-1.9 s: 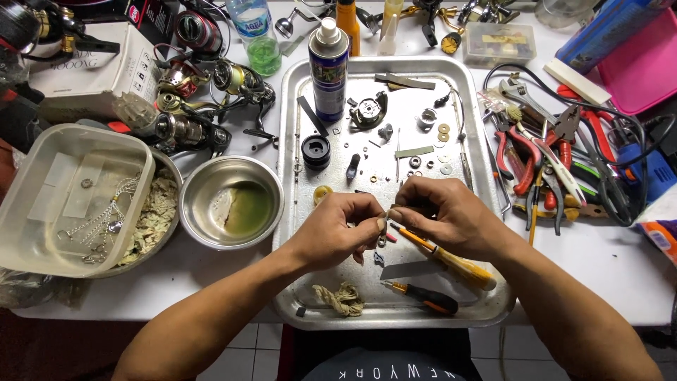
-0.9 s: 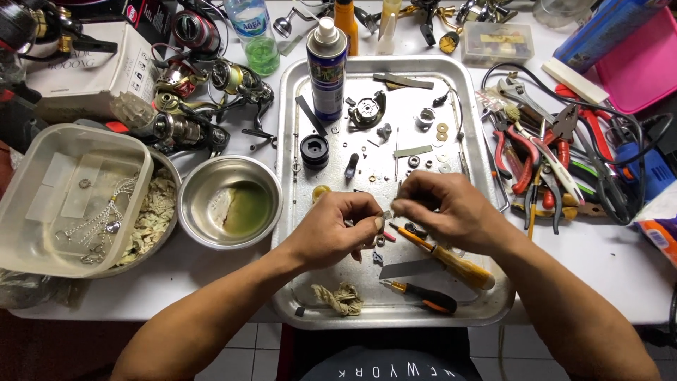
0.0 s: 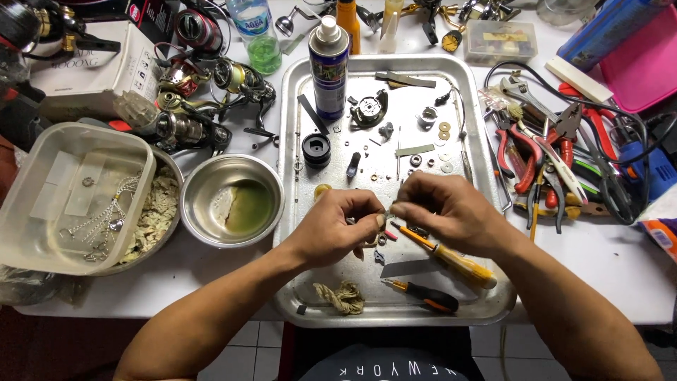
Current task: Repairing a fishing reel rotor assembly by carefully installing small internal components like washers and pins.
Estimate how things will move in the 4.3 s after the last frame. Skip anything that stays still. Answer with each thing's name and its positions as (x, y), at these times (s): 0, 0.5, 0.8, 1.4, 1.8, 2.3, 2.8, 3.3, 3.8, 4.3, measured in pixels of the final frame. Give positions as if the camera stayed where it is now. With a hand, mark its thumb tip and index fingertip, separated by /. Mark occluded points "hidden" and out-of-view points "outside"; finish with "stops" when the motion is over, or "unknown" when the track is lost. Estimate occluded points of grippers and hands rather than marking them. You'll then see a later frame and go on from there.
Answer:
small folded piece of sandpaper: (391, 210) (390, 210) (390, 211) (389, 212) (401, 200) (394, 216) (401, 208) (395, 219) stops
right hand: (396, 211)/(399, 213) (391, 214)/(398, 216) (392, 212)/(397, 213) (394, 210)/(397, 212) (402, 202)/(405, 203) (395, 219)/(401, 220) (403, 208)/(407, 214) (396, 222)/(399, 222) (393, 224)/(396, 234) (392, 216)/(396, 224)

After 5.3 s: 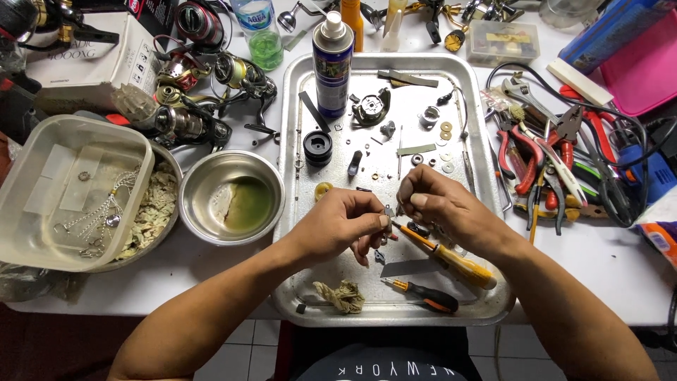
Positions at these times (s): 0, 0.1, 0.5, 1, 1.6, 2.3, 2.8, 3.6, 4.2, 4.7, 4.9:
small gray metal reel part: (388, 213) (388, 212) (390, 216) (389, 216) (389, 219) (389, 218) (389, 218) (389, 217) (389, 224) stops
left hand: (390, 222)/(390, 230) (390, 224)/(388, 231) (390, 228)/(389, 239) (389, 226)/(387, 235) (391, 231)/(388, 238) (388, 228)/(388, 237) (390, 229)/(390, 238) (387, 227)/(388, 237) (387, 234)/(384, 243) (388, 238)/(382, 246) (386, 240)/(380, 249)
right hand: (414, 196)/(401, 196) (420, 182)/(408, 201) (431, 185)/(409, 204) (406, 204)/(400, 212) (396, 211)/(398, 213) (398, 207)/(400, 205) (398, 205)/(401, 205) (401, 202)/(404, 207) (395, 207)/(398, 209) (392, 214)/(395, 210) (390, 218)/(392, 220)

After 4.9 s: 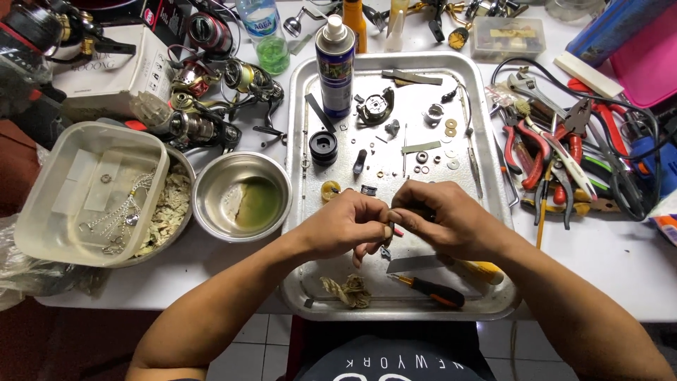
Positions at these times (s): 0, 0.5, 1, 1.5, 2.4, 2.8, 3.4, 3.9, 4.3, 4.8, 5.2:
small folded piece of sandpaper: (401, 198) (406, 191) (391, 204) (390, 206) (391, 206) (393, 202) (391, 203) (393, 202) (399, 192) (391, 204) (391, 205)
left hand: (390, 235)/(384, 243) (388, 213)/(385, 226) (387, 215)/(385, 229) (386, 216)/(384, 228) (388, 218)/(384, 231) (387, 217)/(384, 229) (390, 212)/(391, 222) (391, 214)/(392, 226) stops
right hand: (393, 212)/(396, 215) (405, 189)/(403, 195) (395, 203)/(397, 202) (393, 204)/(397, 204) (393, 207)/(398, 205) (396, 202)/(397, 201) (396, 202)/(398, 202) (397, 202)/(400, 203) (404, 193)/(407, 197) (394, 205)/(398, 203) (394, 206)/(399, 207)

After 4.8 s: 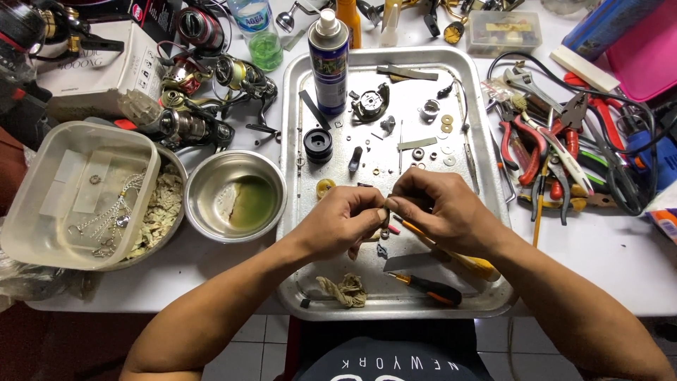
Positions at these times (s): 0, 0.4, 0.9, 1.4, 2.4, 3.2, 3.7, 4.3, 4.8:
small folded piece of sandpaper: (387, 202) (387, 203) (389, 201) (397, 191) (401, 193) (393, 207) stops
right hand: (390, 203)/(394, 201) (390, 204)/(395, 205) (392, 202)/(397, 206) (401, 194)/(403, 200) (405, 190)/(410, 198) (396, 208)/(402, 211) (395, 211)/(404, 217) stops

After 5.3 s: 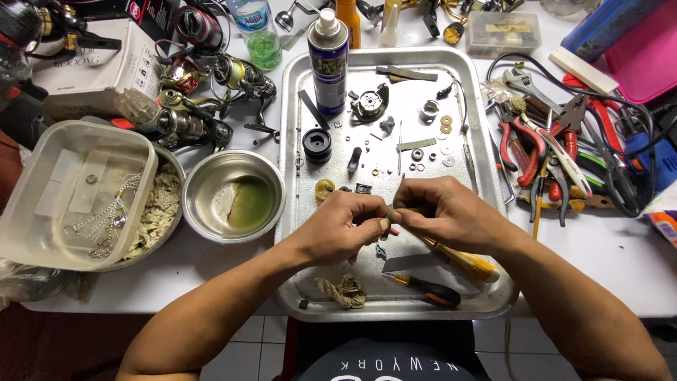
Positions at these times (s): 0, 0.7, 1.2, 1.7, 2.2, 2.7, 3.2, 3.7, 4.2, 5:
small folded piece of sandpaper: (392, 213) (395, 215) (396, 215) (404, 211) (396, 218) (400, 214) (418, 186) (399, 200) (402, 198) (392, 207)
right hand: (392, 216)/(402, 223) (394, 216)/(406, 224) (396, 214)/(407, 223) (403, 212)/(415, 218) (398, 221)/(407, 227) (405, 216)/(413, 223) (420, 182)/(424, 195) (400, 200)/(407, 216) (407, 192)/(414, 209) (393, 205)/(407, 218)

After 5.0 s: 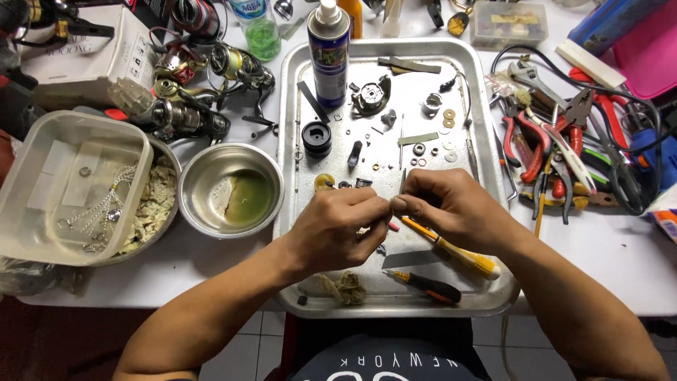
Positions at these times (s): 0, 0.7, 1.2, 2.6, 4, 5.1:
small gray metal reel part: (389, 208) (390, 208) (395, 236) (387, 203) (388, 208) (391, 211)
small folded piece of sandpaper: (392, 203) (393, 202) (415, 176) (398, 195) (393, 211) (394, 202)
left hand: (389, 216)/(389, 218) (387, 217)/(388, 215) (386, 239)/(383, 241) (383, 204)/(383, 218) (392, 210)/(390, 215) (391, 215)/(390, 225)
right hand: (394, 201)/(408, 214) (396, 197)/(408, 211) (411, 179)/(423, 201) (399, 193)/(406, 201) (396, 214)/(394, 222) (396, 200)/(392, 207)

